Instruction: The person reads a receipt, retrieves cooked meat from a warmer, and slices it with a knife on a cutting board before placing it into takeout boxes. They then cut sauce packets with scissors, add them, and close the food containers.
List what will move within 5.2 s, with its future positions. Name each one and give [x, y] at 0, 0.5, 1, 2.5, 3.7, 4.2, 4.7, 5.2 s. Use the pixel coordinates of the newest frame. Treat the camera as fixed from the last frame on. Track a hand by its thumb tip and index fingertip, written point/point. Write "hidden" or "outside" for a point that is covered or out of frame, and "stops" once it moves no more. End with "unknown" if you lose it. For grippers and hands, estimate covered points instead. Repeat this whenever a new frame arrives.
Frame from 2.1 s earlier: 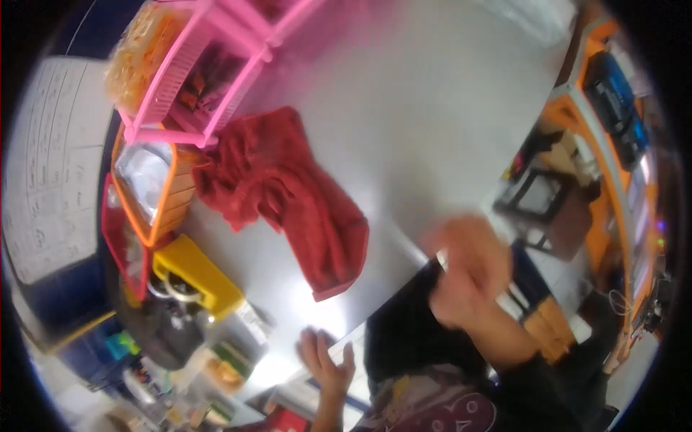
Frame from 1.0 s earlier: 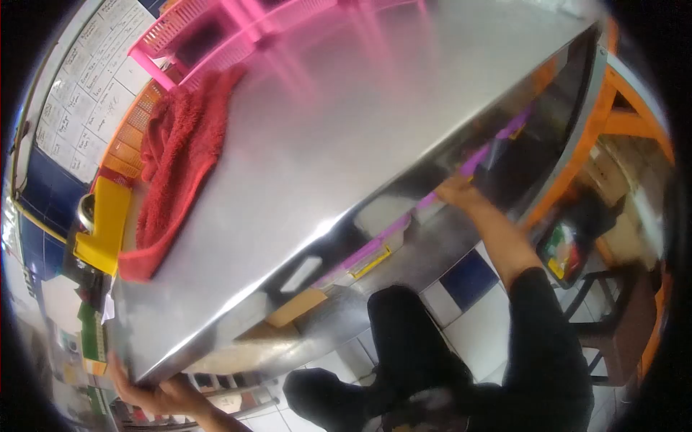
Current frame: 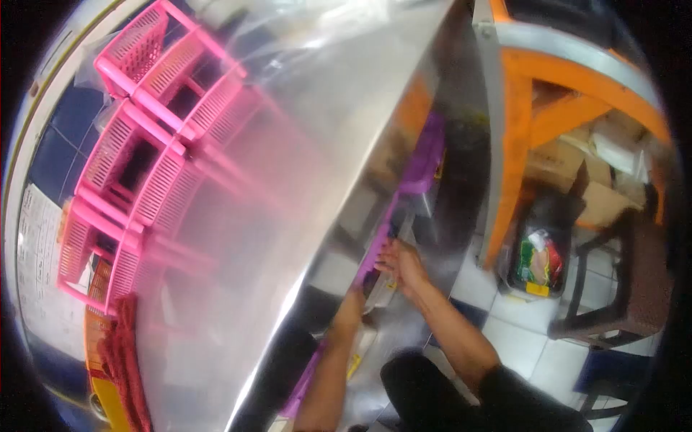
purple storage box lid: [375, 246] [363, 237] [373, 229] [372, 232] hidden hidden hidden hidden
clear plastic storage box: [387, 275] [395, 261] [414, 258] [414, 258] hidden hidden hidden hidden
left hand: [358, 289]/[344, 268] [336, 289]/[324, 256] [348, 300]/[335, 267] [354, 304]/[342, 273] outside unknown
right hand: [394, 243]/[384, 246] [392, 300]/[399, 294] [370, 238]/[365, 241] [389, 269]/[392, 260] outside unknown

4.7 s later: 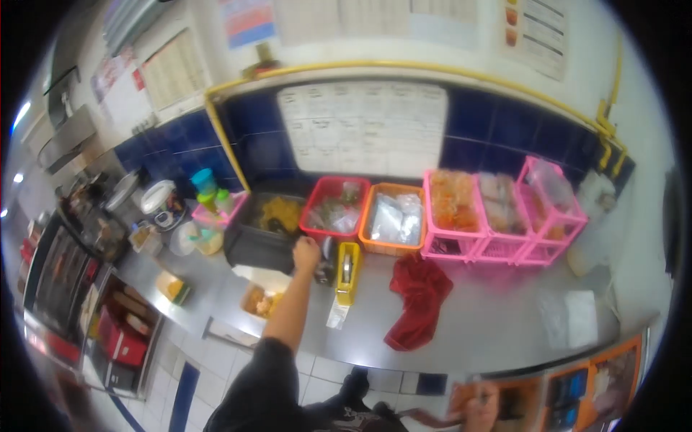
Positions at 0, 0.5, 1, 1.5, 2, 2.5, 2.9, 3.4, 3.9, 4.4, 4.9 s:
strip of red sauce packets: [441, 413] [502, 315] [459, 325] [462, 329] [464, 330] [467, 325] [467, 327] [472, 325] [470, 328] stops
black-handled scissors: hidden hidden [391, 310] [408, 330] [436, 339] [448, 336] [450, 338] [460, 337] [460, 342] [466, 332] [406, 319]
left hand: [312, 238]/[311, 240] [318, 252]/[314, 250] [382, 316]/[392, 306] [405, 343]/[402, 330] [434, 354]/[435, 343] [437, 344]/[445, 337] [439, 346]/[447, 339] [453, 347]/[458, 342] [453, 351]/[458, 348] [463, 341]/[468, 334] [404, 328]/[402, 317]
right hand: [471, 397]/[477, 380] [552, 279]/[546, 275] [468, 304]/[471, 294] [468, 319]/[466, 309] [470, 329]/[465, 314] [471, 333]/[464, 317] [469, 335]/[461, 320] [472, 336]/[466, 314] [469, 345]/[459, 321] [459, 351]/[448, 327] [482, 328]/[490, 315]

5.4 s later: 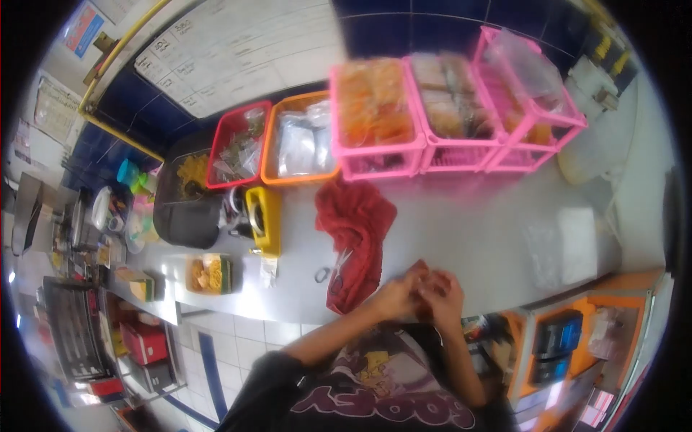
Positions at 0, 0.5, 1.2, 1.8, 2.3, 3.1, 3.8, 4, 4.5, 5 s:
strip of red sauce packets: [419, 279] [395, 174] hidden hidden hidden hidden hidden hidden hidden hidden
single red sauce packet: [436, 289] [482, 302] [278, 322] [235, 329] [222, 322] [189, 269] hidden hidden hidden hidden
left hand: [421, 304]/[426, 269] [388, 184]/[391, 181] [269, 317]/[273, 311] [230, 317]/[235, 320] [215, 313]/[218, 321] [180, 268]/[188, 271] [160, 354]/[169, 342] [129, 380]/[133, 365] [174, 385]/[178, 385] [153, 381]/[158, 383]
right hand: [422, 291]/[435, 272] [492, 294]/[492, 281] [280, 317]/[284, 314] [238, 333]/[243, 333] [224, 321]/[228, 326] [223, 311]/[227, 308] [157, 373]/[155, 360] [153, 364]/[163, 362] [110, 337]/[116, 344] [108, 341]/[111, 346]

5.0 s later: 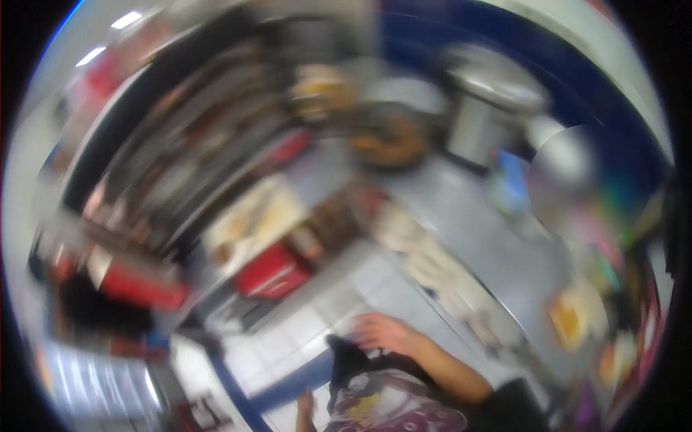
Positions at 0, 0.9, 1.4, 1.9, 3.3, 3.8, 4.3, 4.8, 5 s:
large kitchen knife: [253, 219] [255, 229] [254, 217] hidden hidden hidden hidden hidden [260, 197]
left hand: [311, 380]/[312, 382] [244, 263]/[237, 259] [244, 256]/[243, 256] unknown
right hand: [372, 313]/[355, 319] [278, 198]/[285, 198] [254, 179]/[255, 181] unknown

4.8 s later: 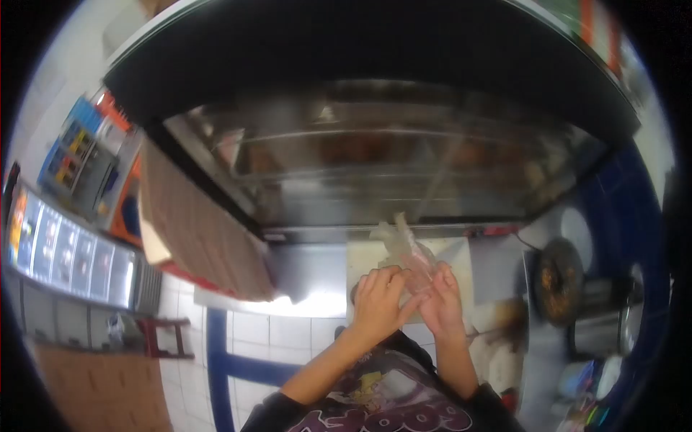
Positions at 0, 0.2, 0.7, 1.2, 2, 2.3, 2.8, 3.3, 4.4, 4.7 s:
left hand: [414, 289]/[409, 281] [433, 301]/[436, 293] [452, 322]/[450, 319] [470, 343]/[468, 330] outside outside outside outside unknown
right hand: [441, 275]/[438, 275] [455, 284]/[449, 274] [470, 287]/[461, 280] [511, 318]/[496, 291] outside/[484, 409] outside unknown

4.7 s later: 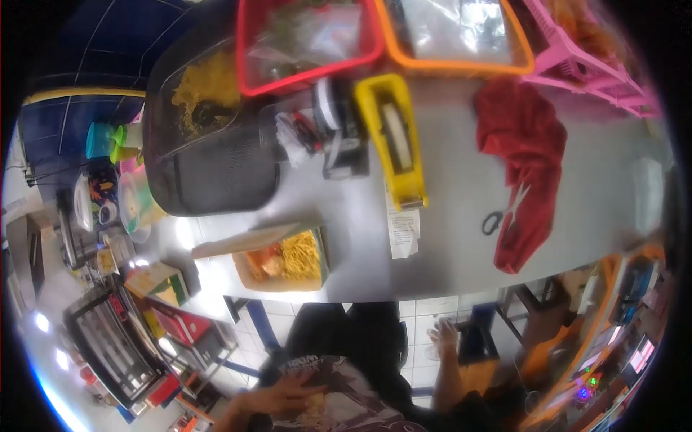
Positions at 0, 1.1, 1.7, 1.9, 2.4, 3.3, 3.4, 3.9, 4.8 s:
round brown meat patty: hidden hidden hidden hidden [154, 353] [154, 353] [155, 353] [156, 351] [140, 328]
left hand: [309, 406]/[325, 390] [279, 384]/[272, 391] [234, 401]/[240, 401] [233, 402]/[235, 398] [189, 388]/[197, 389] [167, 385]/[171, 385] [169, 384]/[173, 385] [167, 381]/[170, 380] [147, 344]/[147, 345]
right hand: [442, 319]/[441, 317] [431, 301]/[430, 300] [357, 322]/[358, 310] [335, 324]/[330, 317] [215, 300]/[220, 296] [150, 363]/[144, 357] [151, 360]/[146, 358] [153, 359]/[148, 357] [138, 339]/[133, 334]

